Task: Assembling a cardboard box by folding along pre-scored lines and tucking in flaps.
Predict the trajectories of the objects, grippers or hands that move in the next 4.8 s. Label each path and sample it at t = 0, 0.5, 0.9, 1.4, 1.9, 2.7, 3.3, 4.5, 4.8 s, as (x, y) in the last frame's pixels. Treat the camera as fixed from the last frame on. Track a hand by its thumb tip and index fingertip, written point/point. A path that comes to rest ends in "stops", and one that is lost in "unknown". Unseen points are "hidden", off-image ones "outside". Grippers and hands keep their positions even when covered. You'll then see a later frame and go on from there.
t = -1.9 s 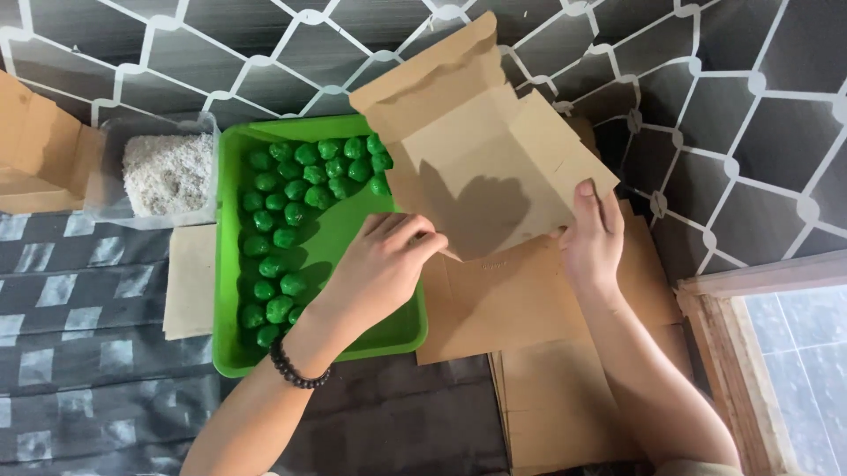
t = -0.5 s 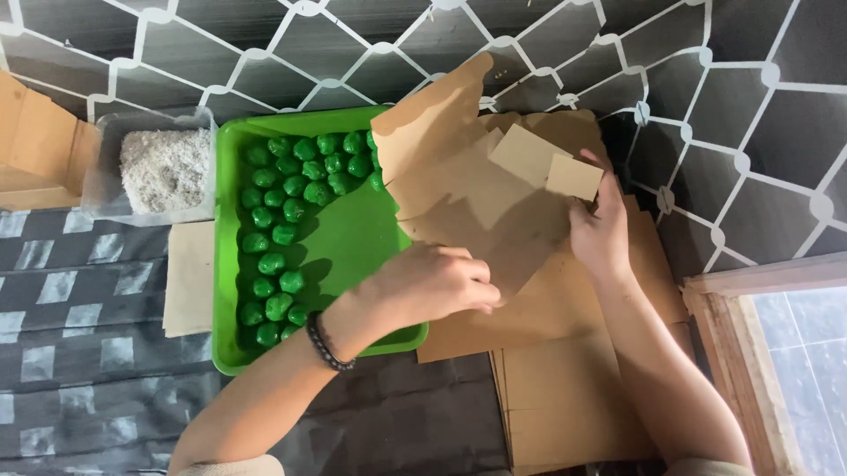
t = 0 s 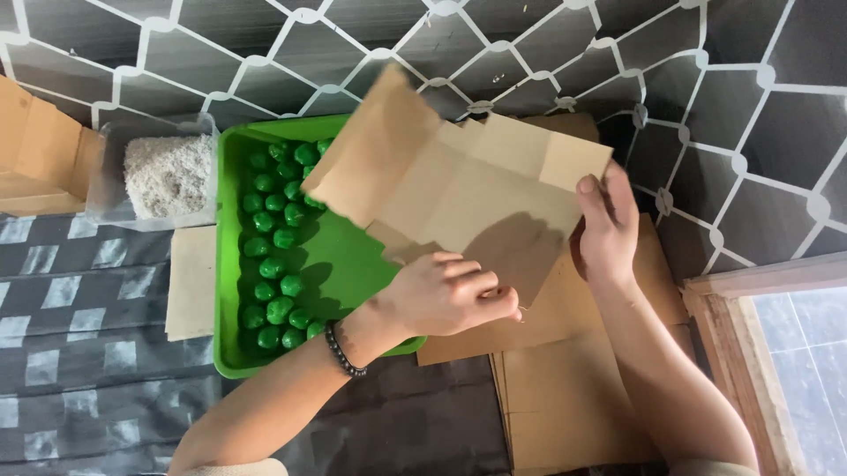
brown cardboard box blank: (457, 201) (432, 182) (450, 172) (514, 226) (510, 255) (471, 258) (478, 278) (416, 229) (407, 228)
left hand: (517, 294)/(488, 300) (504, 239)/(507, 221) (514, 212)/(523, 193) (404, 118)/(334, 4) (434, 170)/(449, 186) (429, 208)/(415, 88) (394, 153)/(404, 143) (308, 131)/(300, 84) (276, 136)/(226, 70)
right hand: (581, 182)/(578, 166) (523, 234)/(541, 176) (530, 216)/(540, 183) (695, 190)/(681, 219) (609, 131)/(618, 189) (542, 161)/(536, 101) (531, 183)/(530, 188) (493, 133)/(507, 136) (503, 134)/(495, 114)

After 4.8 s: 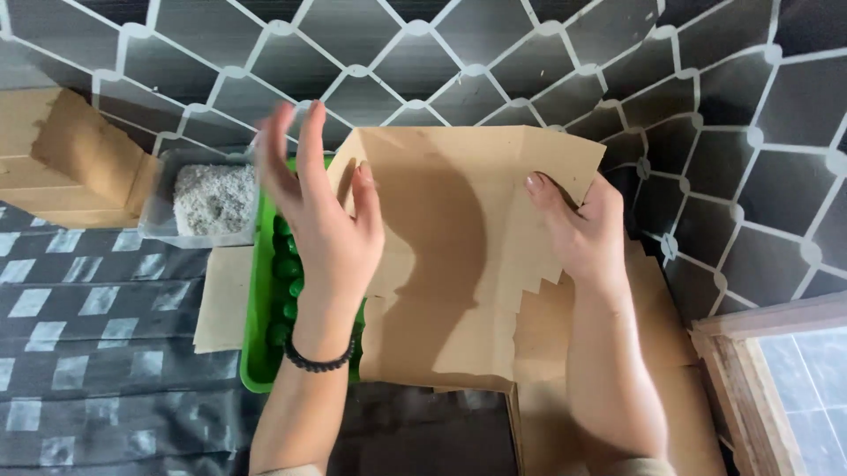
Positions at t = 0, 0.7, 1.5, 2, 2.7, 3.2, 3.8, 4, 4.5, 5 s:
brown cardboard box blank: (450, 251) (459, 275) (462, 259) (438, 182) (419, 194) (416, 194) (427, 198) (429, 197) (439, 189) (437, 189)
left hand: (348, 168)/(324, 114) (476, 191)/(453, 136) (435, 190)/(419, 141) (478, 207)/(468, 204) (498, 222)/(490, 205) (493, 224)/(491, 205) (489, 225)/(480, 210) (488, 224)/(477, 212) (491, 219)/(480, 208) (494, 217)/(483, 209)
right hand: (536, 176)/(528, 160) (495, 205)/(494, 201) (518, 188)/(530, 195) (525, 211)/(541, 208) (512, 217)/(521, 194) (511, 215)/(519, 201) (540, 194)/(528, 209) (541, 195)/(527, 210) (530, 198)/(519, 212) (520, 204)/(528, 202)

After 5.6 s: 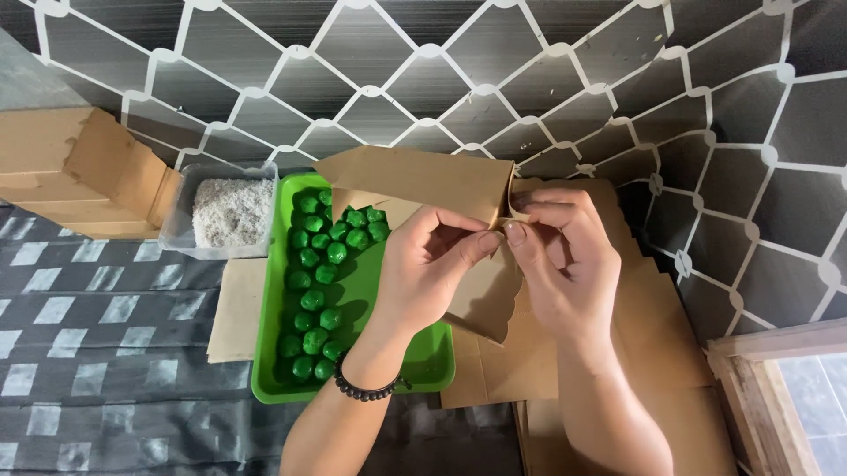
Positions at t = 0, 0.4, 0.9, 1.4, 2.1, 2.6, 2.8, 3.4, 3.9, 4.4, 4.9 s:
brown cardboard box blank: (430, 209) (423, 212) (422, 209) (420, 218) (429, 225) (431, 224) (428, 231) (424, 231) (421, 214) (445, 197) (400, 205)
left hand: (496, 240)/(482, 234) (492, 228)/(481, 220) (495, 227)/(484, 212) (488, 228)/(485, 219) (489, 226)/(488, 210) (488, 225)/(493, 209) (484, 224)/(485, 217) (478, 219)/(484, 213) (479, 221)/(486, 215) (468, 211)/(479, 206) (487, 229)/(494, 226)
right hand: (519, 223)/(527, 225) (521, 221)/(524, 226) (523, 219)/(527, 222) (520, 220)/(524, 224) (522, 224)/(522, 226) (530, 215)/(524, 224) (521, 219)/(517, 226) (514, 226)/(518, 226) (511, 228)/(517, 226) (500, 216)/(497, 209) (567, 201)/(559, 195)

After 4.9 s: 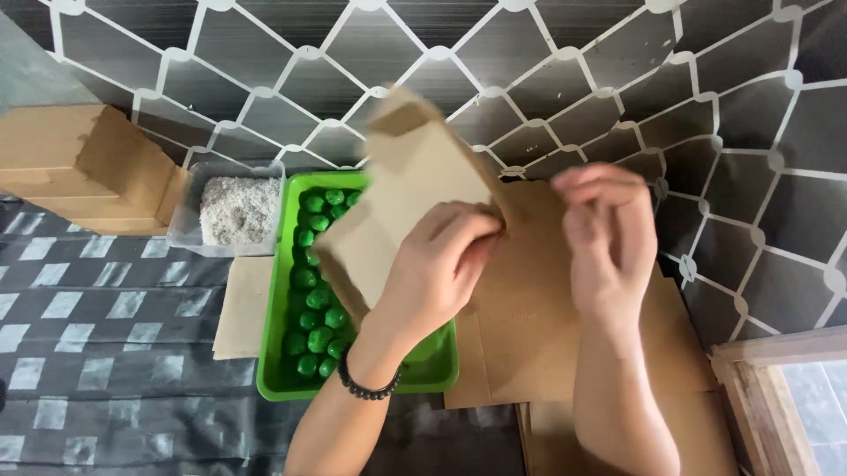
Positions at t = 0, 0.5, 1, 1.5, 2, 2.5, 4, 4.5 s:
brown cardboard box blank: (410, 205) (464, 234) (464, 173) (436, 175) (422, 172) (423, 158) (409, 167) (405, 165)
left hand: (496, 230)/(503, 227) (470, 321)/(476, 352) (479, 328)/(483, 306) (503, 237)/(489, 244) (466, 218)/(448, 241) (470, 198)/(454, 218) (475, 206)/(468, 208) (470, 203)/(470, 207)
right hand: (576, 203)/(568, 197) (556, 187)/(554, 158) (643, 192)/(646, 180) (578, 215)/(588, 212) (504, 203)/(513, 194) (493, 204)/(506, 203) (495, 196)/(495, 200) (491, 197)/(491, 199)

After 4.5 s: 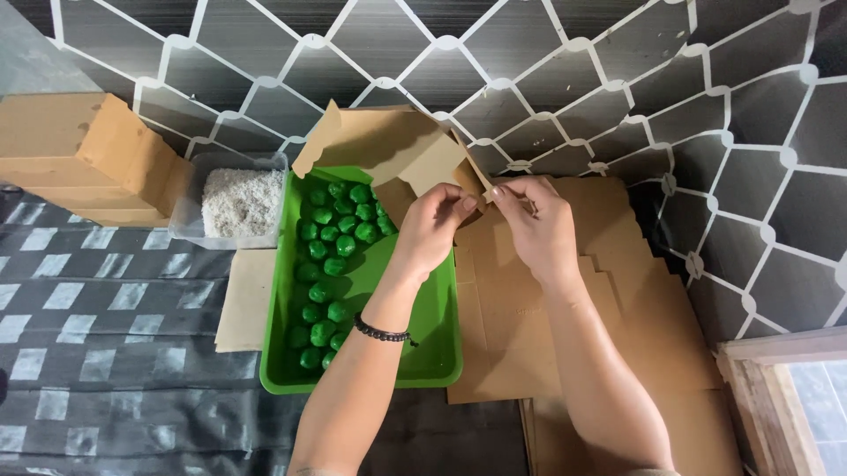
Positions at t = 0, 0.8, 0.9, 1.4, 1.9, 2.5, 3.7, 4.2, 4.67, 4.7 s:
brown cardboard box blank: (410, 156) (405, 152) (403, 151) (397, 153) (400, 148) (400, 153) (478, 148) (435, 209) (436, 189) (436, 193)
left hand: (476, 196)/(476, 200) (479, 206)/(477, 198) (480, 208)/(478, 198) (476, 211)/(474, 199) (473, 213)/(472, 199) (477, 194)/(465, 203) (499, 220)/(488, 219) (488, 203)/(479, 188) (474, 184)/(469, 178) (464, 177)/(466, 183)
right hand: (498, 189)/(497, 192) (499, 194)/(496, 198) (500, 195)/(499, 198) (495, 201)/(492, 203) (494, 206)/(495, 202) (482, 215)/(475, 211) (532, 175)/(533, 181) (499, 209)/(480, 164) (491, 207)/(479, 179) (486, 211)/(476, 181)

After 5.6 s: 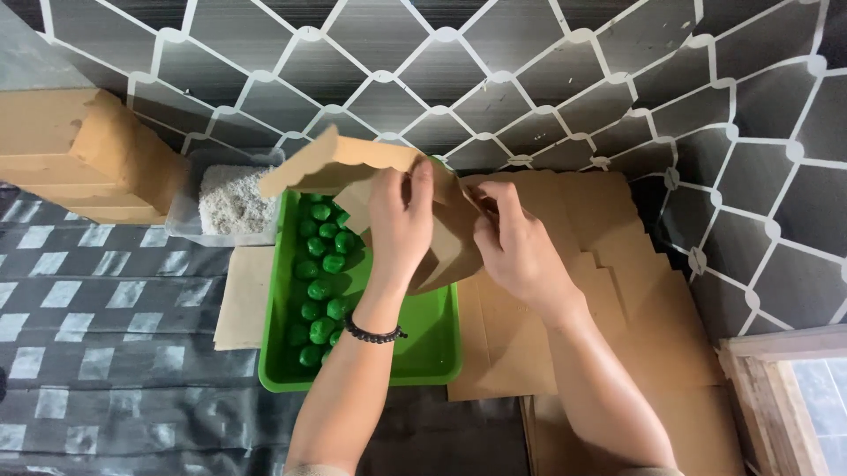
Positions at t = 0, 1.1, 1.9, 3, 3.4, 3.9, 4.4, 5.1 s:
brown cardboard box blank: (404, 198) (492, 147) (491, 153) (468, 146) (471, 145) (462, 142) (456, 146) (470, 149)
left hand: (426, 165)/(424, 164) (515, 218)/(515, 221) (462, 176)/(455, 185) (431, 167)/(449, 170) (403, 163)/(442, 183) (511, 201)/(500, 228) (513, 204)/(503, 228) (419, 165)/(440, 202)
right hand: (487, 225)/(478, 195) (549, 172)/(543, 162) (517, 192)/(527, 235) (544, 184)/(547, 188) (544, 186)/(549, 185) (543, 186)/(547, 186) (538, 185)/(540, 188) (540, 178)/(543, 183)

